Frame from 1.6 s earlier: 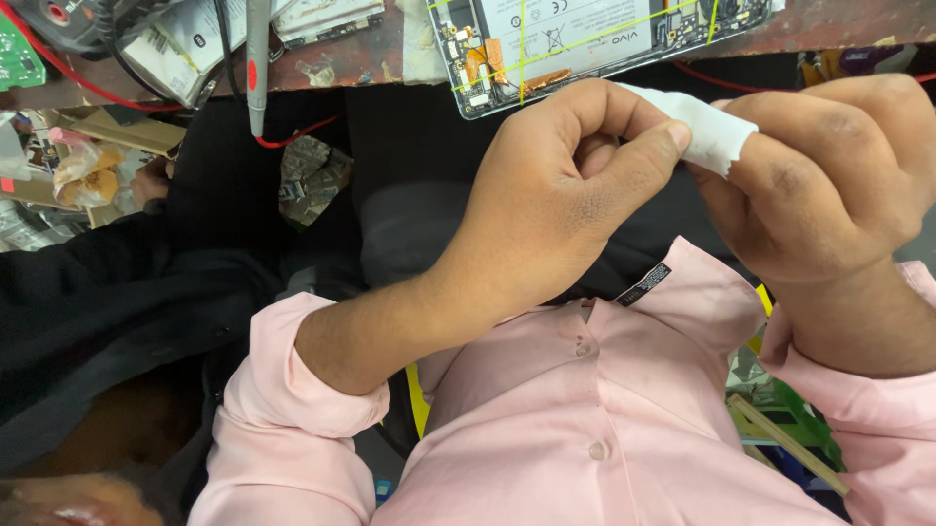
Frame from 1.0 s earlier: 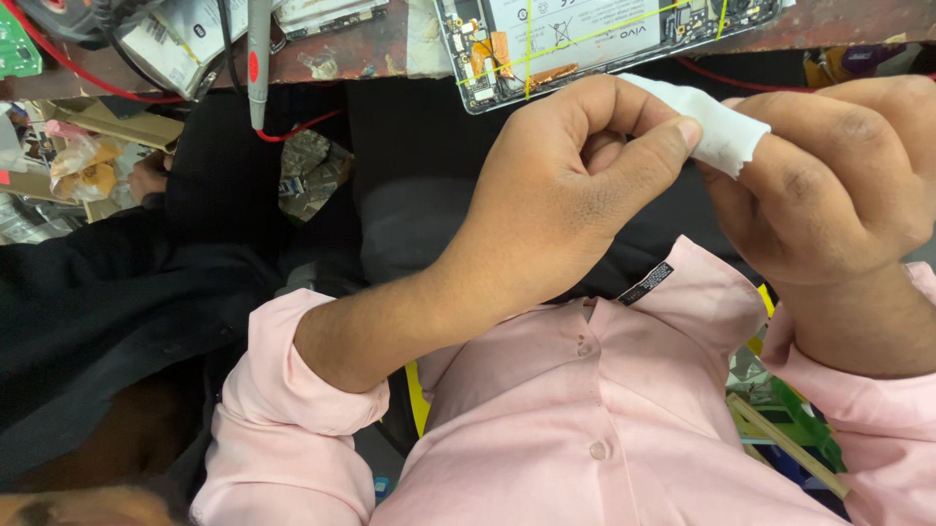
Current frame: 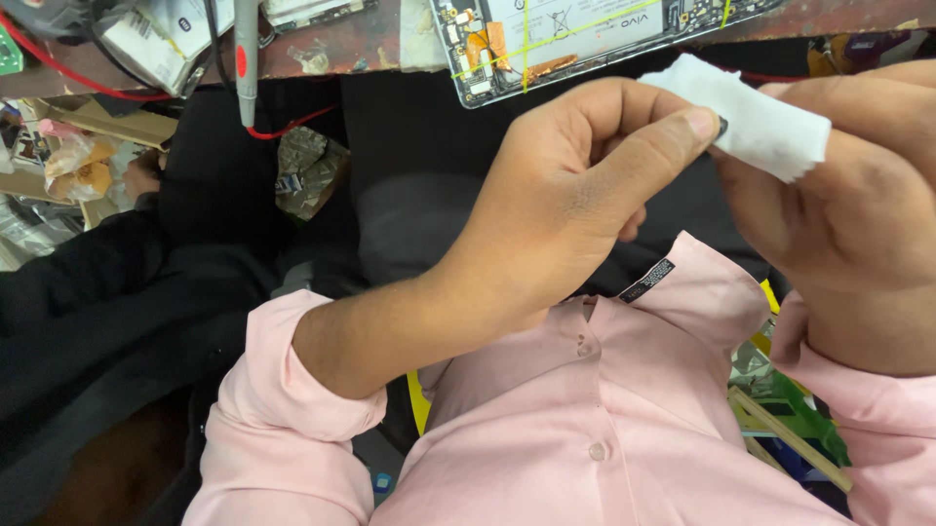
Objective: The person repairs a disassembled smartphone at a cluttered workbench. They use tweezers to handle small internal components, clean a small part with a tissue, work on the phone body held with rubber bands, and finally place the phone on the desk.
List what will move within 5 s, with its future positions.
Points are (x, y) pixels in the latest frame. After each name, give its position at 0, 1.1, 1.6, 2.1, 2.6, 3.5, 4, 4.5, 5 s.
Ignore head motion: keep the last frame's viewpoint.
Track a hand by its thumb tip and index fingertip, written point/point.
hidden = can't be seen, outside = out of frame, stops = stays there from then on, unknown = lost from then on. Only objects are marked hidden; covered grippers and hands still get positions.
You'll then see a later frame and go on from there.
white cleaning tissue: (746, 120) (740, 130) (770, 149) (774, 153) (782, 153) (778, 147) (766, 132) (773, 114) (752, 117)
tiny black camera module: (721, 127) (732, 126) (767, 147) (762, 149) (766, 144) (764, 123) (752, 123) hidden hidden
left hand: (703, 128)/(701, 150) (708, 128)/(717, 152) (727, 153)/(734, 170) (723, 141)/(731, 175) (725, 134)/(734, 167) (746, 146)/(738, 151) (737, 133)/(743, 136) (738, 147)/(767, 115) (747, 142)/(746, 132)
right hand: (729, 130)/(766, 125) (707, 156)/(740, 139) (731, 168)/(770, 152) (720, 178)/(762, 147) (733, 174)/(769, 153) (732, 152)/(770, 126) (733, 135)/(775, 98) (759, 129)/(788, 95) (762, 130)/(769, 116)

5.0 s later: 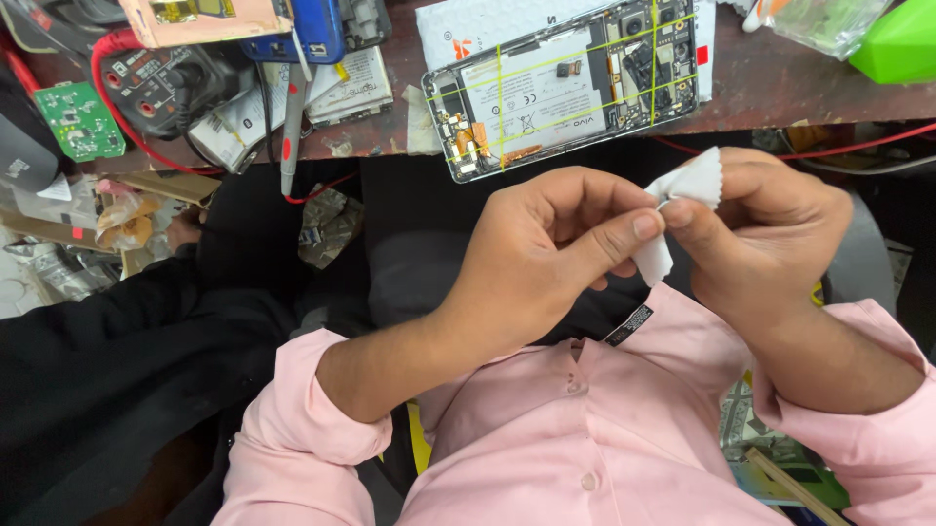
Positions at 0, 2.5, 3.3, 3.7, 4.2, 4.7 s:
white cleaning tissue: (680, 193) (460, 37) stops
tiny black camera module: hidden (564, 244) (630, 258) (628, 262) (656, 232) (693, 202)
left hand: (644, 220)/(652, 211) (554, 252)/(544, 239) (614, 256)/(620, 254) (597, 250)/(615, 264) (618, 225)/(635, 166) (561, 167)/(616, 46)
right hand: (669, 208)/(679, 196) (728, 36)/(698, 13) (640, 268)/(640, 244) (635, 271)/(634, 252) (665, 241)/(671, 228) (703, 210)/(710, 201)

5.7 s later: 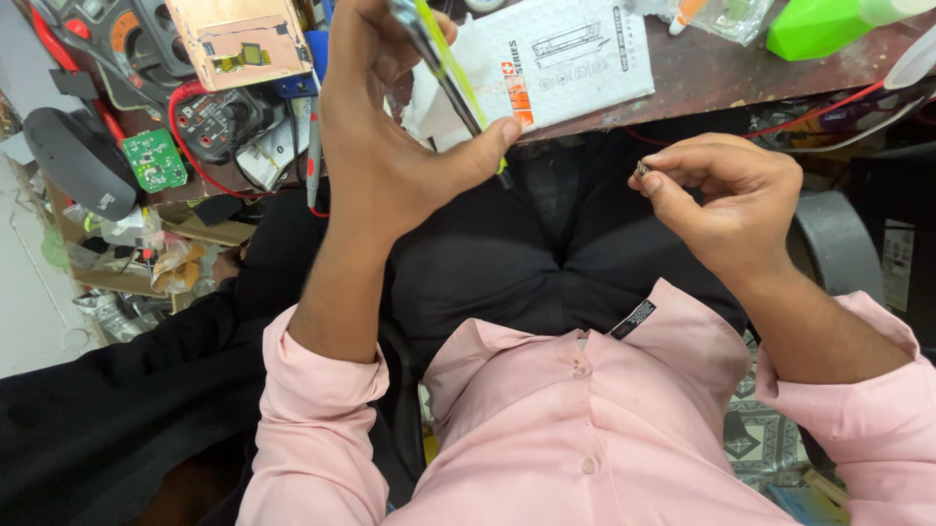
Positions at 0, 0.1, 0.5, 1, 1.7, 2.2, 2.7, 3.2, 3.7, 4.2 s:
opened smartphone with yellow rubber bands: (453, 80) (437, 82) (462, 119) (604, 241) (601, 263) (604, 278) stops
tiny black camera module: (641, 169) (640, 170) (649, 171) (714, 211) hidden hidden hidden hidden hidden hidden
left hand: (511, 122)/(415, 3) (503, 117)/(413, 10) (526, 188)/(437, 25) (627, 266)/(607, 199) (607, 266)/(587, 208) (597, 252)/(590, 233) (598, 253)/(589, 252) (598, 253)/(583, 263) (601, 255)/(582, 266) (599, 247)/(580, 264)
right hand: (652, 174)/(654, 168) (649, 175)/(652, 165) (657, 175)/(660, 170) (707, 207)/(717, 193) (627, 218)/(636, 203) (621, 243)/(618, 220) (615, 255)/(615, 231) (612, 260)/(615, 233) (619, 257)/(616, 241) (622, 256)/(613, 239)

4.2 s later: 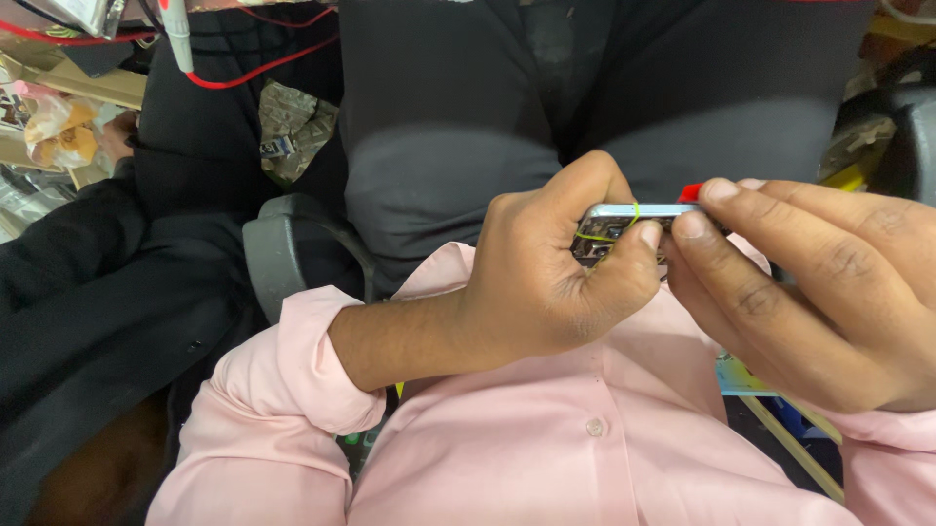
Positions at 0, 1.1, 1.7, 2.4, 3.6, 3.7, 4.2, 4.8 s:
opened smartphone with yellow rubber bands: (632, 231) (622, 230) (618, 229) (632, 217) (648, 210) (644, 207) (620, 215) (589, 213)
left hand: (653, 229)/(614, 243) (636, 230)/(629, 222) (628, 230)/(613, 235) (616, 210)/(616, 203) (637, 195)/(612, 217) (637, 193)/(616, 212) (612, 173)/(601, 174) (570, 136)/(568, 151)
right hand: (681, 240)/(678, 219) (666, 244)/(666, 228) (668, 238)/(666, 230) (658, 236)/(695, 133) (663, 208)/(712, 102) (667, 199)/(714, 88) (639, 206)/(691, 64) (616, 223)/(600, 165)

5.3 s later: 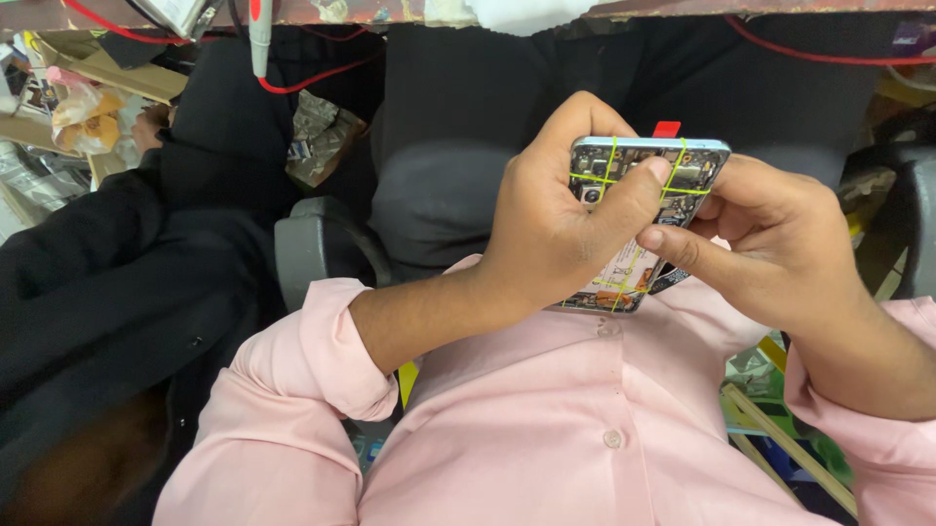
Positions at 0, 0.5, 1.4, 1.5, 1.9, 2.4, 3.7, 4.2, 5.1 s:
opened smartphone with yellow rubber bands: (636, 219) (652, 216) (641, 155) (632, 166) (614, 175) (613, 173) outside outside outside
left hand: (661, 168)/(626, 175) (658, 191)/(657, 140) (601, 180)/(579, 58) (596, 170)/(585, 89) (574, 153)/(570, 144) (579, 154)/(573, 93) (614, 81)/outside (604, 33)/outside outside
right hand: (654, 238)/(647, 182) (684, 218)/(668, 161) (645, 208)/(634, 175) (638, 212)/(626, 174) (616, 217)/(612, 179) (620, 209)/(634, 190) (697, 113)/(656, 76) outside outside

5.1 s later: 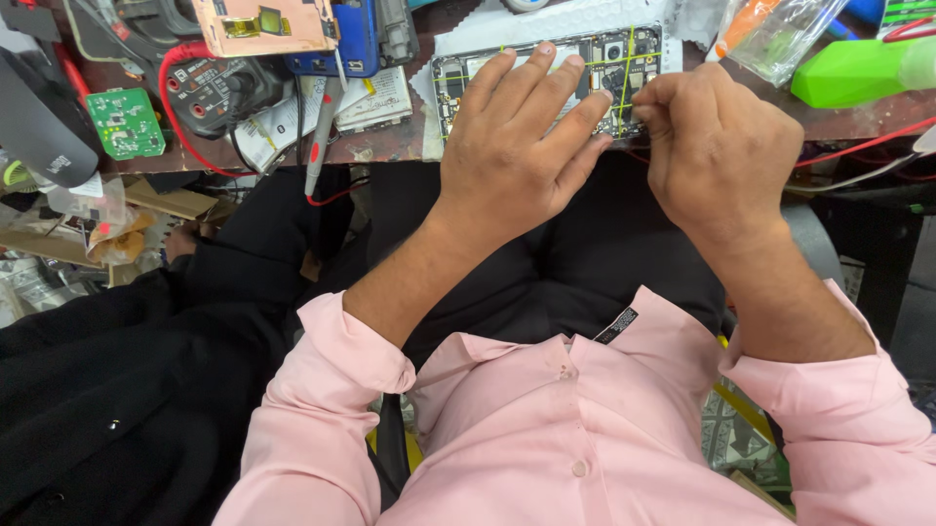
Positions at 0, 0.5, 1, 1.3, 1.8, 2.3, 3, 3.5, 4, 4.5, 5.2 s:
flat black plastic board cover: (620, 91) (636, 92) (648, 88) (671, 97) (672, 141) (683, 147) (653, 219) (687, 133) (695, 142) hidden hidden
left hand: (601, 137)/(602, 91) (606, 113)/(601, 94) (601, 90)/(596, 77) (594, 93)/(596, 76) (621, 101)/(615, 80) (664, 164)/(656, 147) (640, 232)/(627, 217) (571, 193)/(562, 120) (584, 191)/(584, 120) (616, 198)/(637, 86) (654, 188)/(634, 185)
right hand: (639, 98)/(658, 107) (657, 97)/(668, 103) (673, 92)/(676, 98) (706, 91)/(715, 101) (722, 119)/(709, 154) (720, 128)/(715, 182) (671, 216)/(686, 203) (635, 210)/(687, 141) (643, 242)/(699, 153) (639, 191)/(660, 147) (640, 195)/(737, 134)

